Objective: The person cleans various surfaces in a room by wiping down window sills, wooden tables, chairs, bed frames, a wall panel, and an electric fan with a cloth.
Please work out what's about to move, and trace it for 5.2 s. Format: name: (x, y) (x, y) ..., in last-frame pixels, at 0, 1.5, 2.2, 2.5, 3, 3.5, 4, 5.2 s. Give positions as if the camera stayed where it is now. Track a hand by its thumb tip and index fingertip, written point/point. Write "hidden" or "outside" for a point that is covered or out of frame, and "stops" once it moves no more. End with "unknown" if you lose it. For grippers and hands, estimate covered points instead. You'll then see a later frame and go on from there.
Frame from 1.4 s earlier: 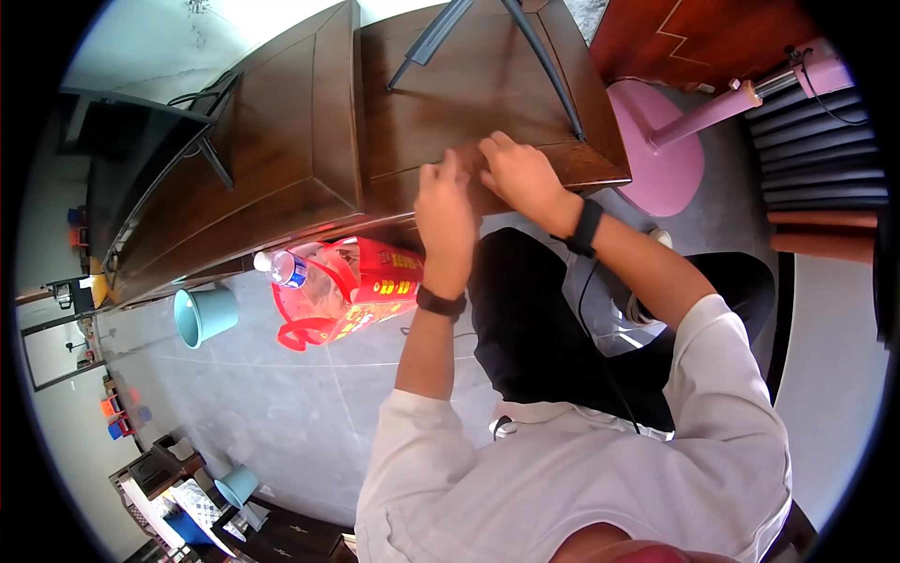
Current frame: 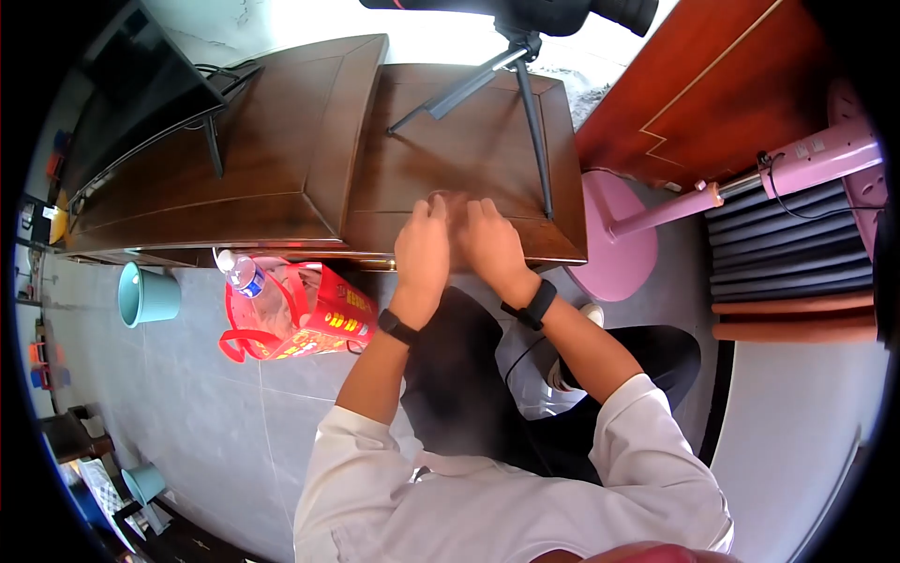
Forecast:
brown cloth: (457, 218) (461, 225) (517, 275) hidden hidden hidden hidden hidden
left hand: (440, 215)/(437, 199) (456, 240)/(451, 209) (504, 307)/(485, 286) unknown
right hand: (466, 225)/(470, 215) (471, 241)/(484, 223) (560, 272)/(569, 240) unknown

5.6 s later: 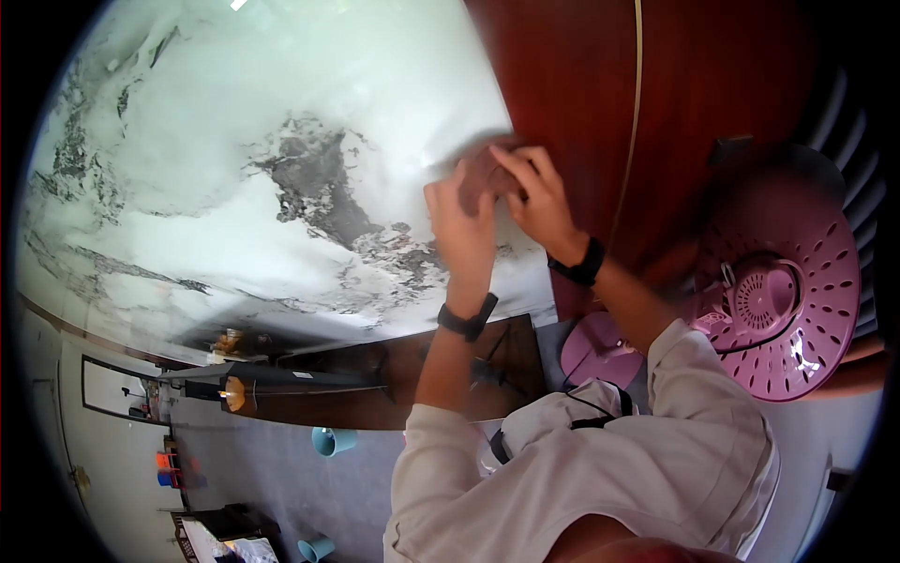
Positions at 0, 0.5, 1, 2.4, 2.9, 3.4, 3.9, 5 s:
brown cloth: (487, 173) (551, 166) (557, 100) (592, 119) (541, 171) (538, 213) (552, 234) (615, 412)
left hand: (481, 188)/(464, 164) (541, 181)/(530, 156) (542, 118)/(532, 86) (581, 131)/(569, 102) (532, 181)/(525, 160) (531, 223)/(524, 206) (544, 245)/(539, 234) (610, 418)/(606, 409)
right hand: (508, 187)/(493, 150) (565, 182)/(560, 147) (569, 124)/(568, 80) (599, 135)/(602, 96) (554, 176)/(553, 145) (547, 220)/(545, 197) (555, 240)/(559, 219) (619, 426)/(629, 409)

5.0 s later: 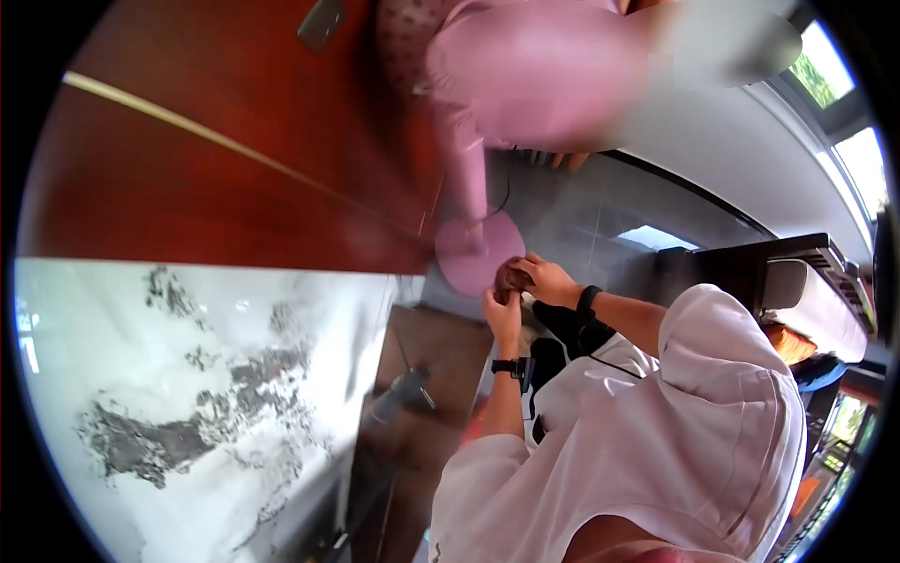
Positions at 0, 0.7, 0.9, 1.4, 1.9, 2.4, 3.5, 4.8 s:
brown cloth: (510, 279) (474, 17) (459, 24) (441, 40) (438, 42) (558, 118) (748, 354) (752, 298)
left hand: (515, 286)/(504, 285) (474, 16)/(441, 15) (462, 19)/(434, 24) (452, 30)/(428, 36) (450, 29)/(429, 36) (553, 122)/(534, 113) (746, 348)/(754, 347) (749, 293)/(752, 292)
right hand: (526, 283)/(513, 264) (494, 20)/(485, 0) (477, 29)/(471, 12) (473, 27)/(457, 13) (471, 29)/(456, 16) (575, 130)/(566, 98) (739, 358)/(752, 354) (747, 304)/(758, 301)

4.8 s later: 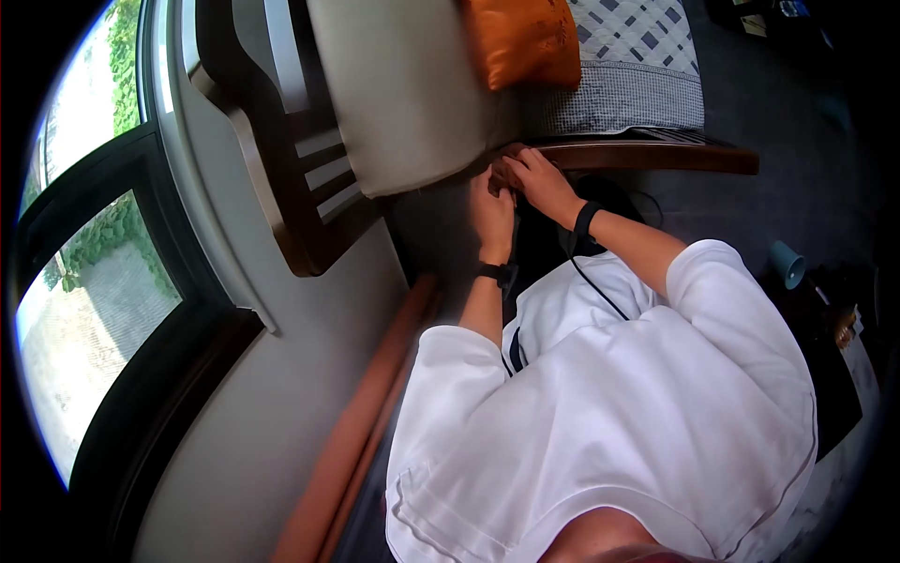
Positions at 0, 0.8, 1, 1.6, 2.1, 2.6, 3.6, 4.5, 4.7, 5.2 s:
brown cloth: (505, 167) (469, 180) (496, 167) (674, 149) (718, 159) (678, 157) (619, 170) (583, 171) (618, 166) (643, 168)
left hand: (502, 184)/(493, 164) (469, 190)/(464, 180) (495, 180)/(498, 166) (667, 154)/(669, 139) (707, 164)/(711, 146) (665, 164)/(670, 146) (610, 170)/(614, 169) (576, 170)/(583, 171) (605, 168)/(615, 167) (633, 172)/(646, 172)
right hand: (521, 179)/(504, 156) (485, 189)/(476, 167) (508, 184)/(500, 156) (674, 163)/(679, 141) (714, 168)/(722, 149) (674, 167)/(684, 146) (603, 172)/(626, 161) (583, 163)/(594, 167) (608, 155)/(624, 156) (631, 158)/(650, 156)

